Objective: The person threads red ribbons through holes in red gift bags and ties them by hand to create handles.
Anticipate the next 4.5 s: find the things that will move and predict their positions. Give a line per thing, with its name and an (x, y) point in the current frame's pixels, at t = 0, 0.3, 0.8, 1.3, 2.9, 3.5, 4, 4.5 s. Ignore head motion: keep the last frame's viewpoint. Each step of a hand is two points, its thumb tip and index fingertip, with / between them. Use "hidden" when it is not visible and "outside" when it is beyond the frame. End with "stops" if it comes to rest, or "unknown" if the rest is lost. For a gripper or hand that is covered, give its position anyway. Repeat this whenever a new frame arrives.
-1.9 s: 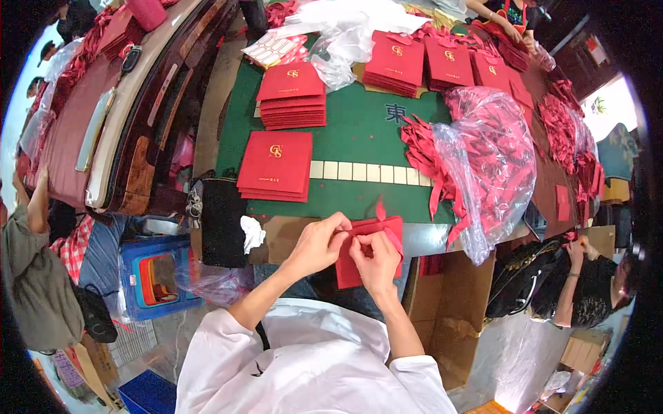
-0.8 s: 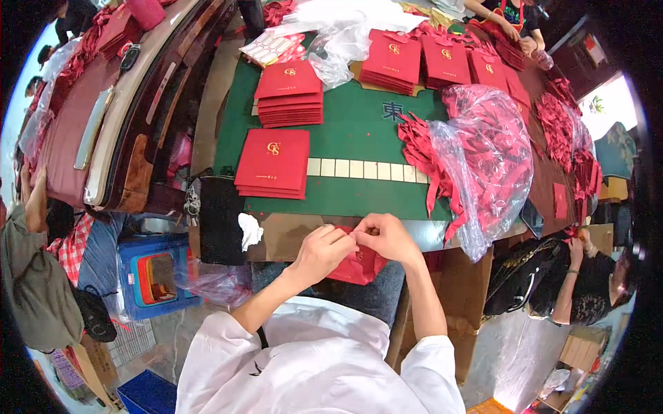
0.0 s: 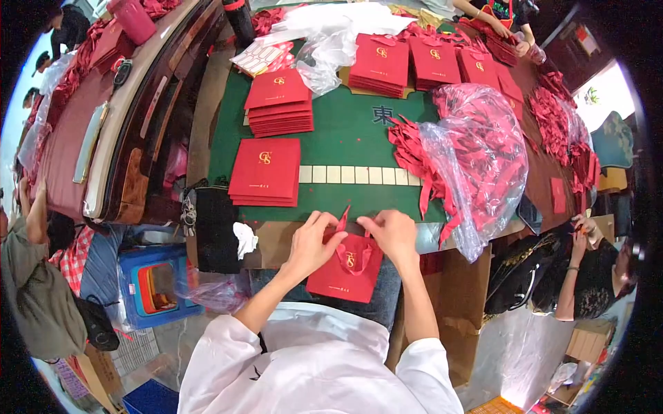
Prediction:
red gift bag with gold logo: (346, 267) (346, 265) (344, 264) (344, 263) (337, 274) (346, 236) stops
red ribbon: (355, 263) (356, 262) (353, 263) (354, 263) (360, 214) (335, 185) (340, 187) (340, 190)
left hand: (344, 233)/(335, 224) (349, 220)/(339, 213) (355, 220)/(350, 217) (355, 221)/(351, 220) (336, 275)/(331, 240) (347, 269)/(348, 215) (347, 260)/(354, 234) (341, 250)/(344, 229)
right hand: (366, 220)/(379, 224) (364, 221)/(371, 219) (362, 222)/(363, 216) (362, 220)/(359, 215) (370, 189)/(368, 191) (352, 216)/(359, 193) (411, 216)/(418, 212) (412, 225)/(416, 225)

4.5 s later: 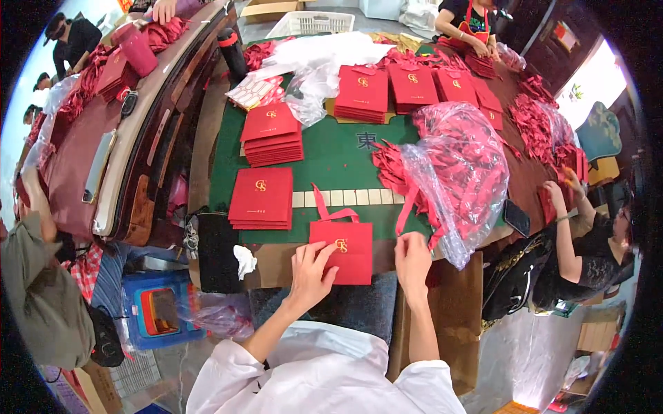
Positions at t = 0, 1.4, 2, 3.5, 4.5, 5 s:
red gift bag with gold logo: (341, 253) (345, 254) (349, 264) (332, 265) (334, 257) (334, 257)
red ribbon: (405, 210) (368, 214) (369, 214) (361, 219) (358, 256) (347, 246)
left hand: (334, 268)/(336, 248) (348, 243)/(348, 221) (350, 247)/(349, 233) (353, 254)/(349, 248) (347, 258)/(347, 249) (343, 280)/(348, 277)
right hand: (400, 240)/(405, 240) (372, 248)/(371, 240) (365, 242)/(367, 238) (356, 238)/(359, 241) (354, 252)/(356, 252) (361, 248)/(369, 244)

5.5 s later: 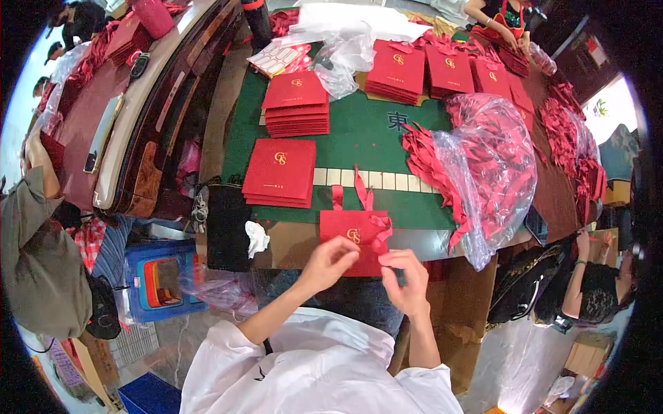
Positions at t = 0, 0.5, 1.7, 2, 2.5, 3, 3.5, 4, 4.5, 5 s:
red gift bag with gold logo: (353, 242) (357, 247) (367, 260) (363, 262) (369, 261) (363, 267) (360, 266) stops
red ribbon: (350, 200) (360, 204) (358, 214) (358, 215) (358, 215) (356, 217) (355, 211) (356, 208) (348, 199) (353, 198)
red ribbon: (379, 234) (390, 231) (401, 239) (400, 240) (402, 238) (379, 273) (381, 264) (383, 250) stops
left hand: (354, 254)/(356, 251) (340, 232)/(339, 210) (351, 237)/(354, 230) (352, 238)/(355, 232) (354, 239)/(355, 234) (359, 248)/(357, 241) (357, 245)/(357, 239) (357, 227)/(354, 220) (363, 218)/(357, 214) (369, 219)/(365, 214)
right hand: (381, 269)/(384, 263) (359, 240)/(363, 236) (364, 242)/(368, 241) (363, 244)/(368, 241) (361, 244)/(366, 236) (367, 237)/(369, 237) (362, 224)/(364, 225) (391, 204)/(398, 208) (386, 211)/(389, 210) (378, 217)/(377, 212)

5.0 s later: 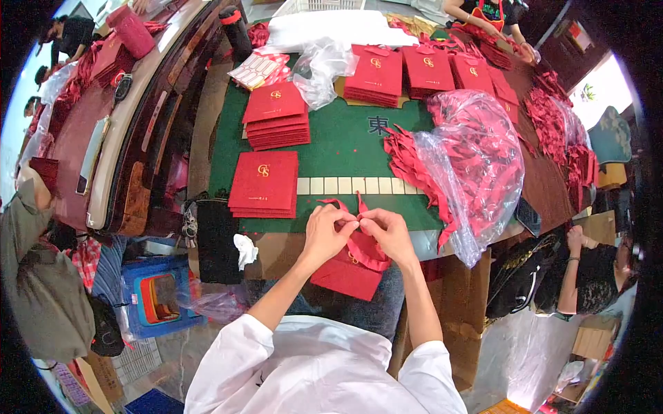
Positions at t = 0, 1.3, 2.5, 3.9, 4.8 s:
red gift bag with gold logo: (349, 267) (347, 248) (348, 151) stops
red gift bag with gold logo: (263, 181) (263, 181) (265, 181) (342, 251) (343, 257)
red ribbon: (337, 205) (341, 198) (340, 113) stops
red ribbon: (368, 256) (360, 210) (353, 121) stops
left hand: (354, 224)/(350, 220) (334, 246)/(325, 212) (288, 217)/(274, 180) (346, 242)/(342, 219) (346, 247)/(351, 234)
right hand: (363, 221)/(361, 217) (393, 197)/(391, 195) (409, 219)/(408, 211) (363, 242)/(364, 236) (361, 240)/(366, 239)

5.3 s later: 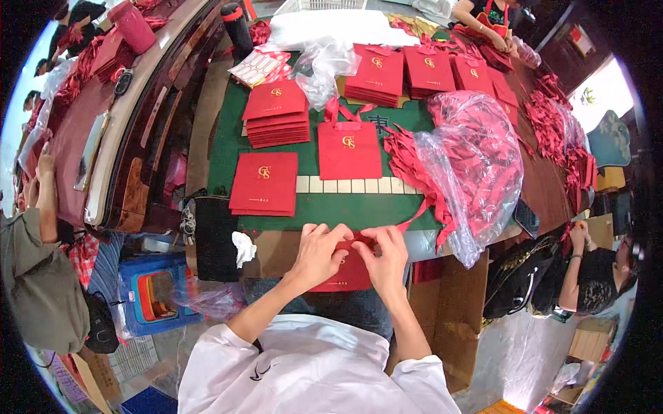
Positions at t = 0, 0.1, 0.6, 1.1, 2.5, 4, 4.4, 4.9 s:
red gift bag with gold logo: (343, 262) (342, 263) (335, 258) (348, 261) (344, 246) (355, 258) (361, 262) (361, 264)
red ribbon: (409, 220) (410, 221) (414, 217) (370, 253) (366, 246) (368, 224) stops
left hand: (345, 250)/(348, 238) (344, 252)/(349, 241) (354, 253)/(360, 248) (357, 251)/(348, 244) (335, 259)/(338, 251) (342, 242)/(342, 230) (342, 237)/(344, 235) (342, 236)/(345, 235)
right hand: (358, 242)/(367, 234) (360, 243)/(368, 234) (363, 246)/(365, 246) (377, 234)/(378, 233) (384, 251)/(392, 244) (357, 244)/(361, 242) (357, 252)/(362, 251) (359, 254)/(364, 252)

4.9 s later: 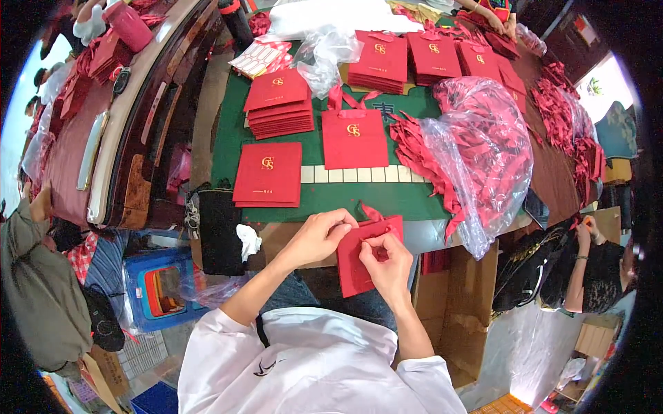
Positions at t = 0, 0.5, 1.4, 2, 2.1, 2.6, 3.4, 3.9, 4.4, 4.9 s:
red gift bag with gold logo: (368, 256) (368, 256) (364, 258) (357, 255) (357, 256) (360, 258) (360, 258) (357, 256) (357, 255) (370, 238)
red ribbon: (375, 217) (376, 218) (379, 256) (371, 263) (370, 263) (368, 251) (369, 250) (367, 250) (368, 251) (383, 220)
left hand: (348, 227)/(351, 226) (351, 230)/(354, 228) (362, 244)/(357, 236) (359, 248)/(357, 241) (359, 247)/(356, 241) (356, 223)/(350, 218) (361, 210)/(353, 206) (366, 206)/(362, 206) (369, 209)/(366, 207) (359, 250)/(354, 211)
right hand: (366, 245)/(371, 244) (364, 246)/(370, 246) (373, 230)/(376, 229) (359, 233)/(356, 236) (359, 231)/(354, 234) (374, 193)/(380, 195) (377, 204)/(378, 200) (375, 204)/(372, 204) (376, 203)/(372, 204) (398, 185)/(394, 189)

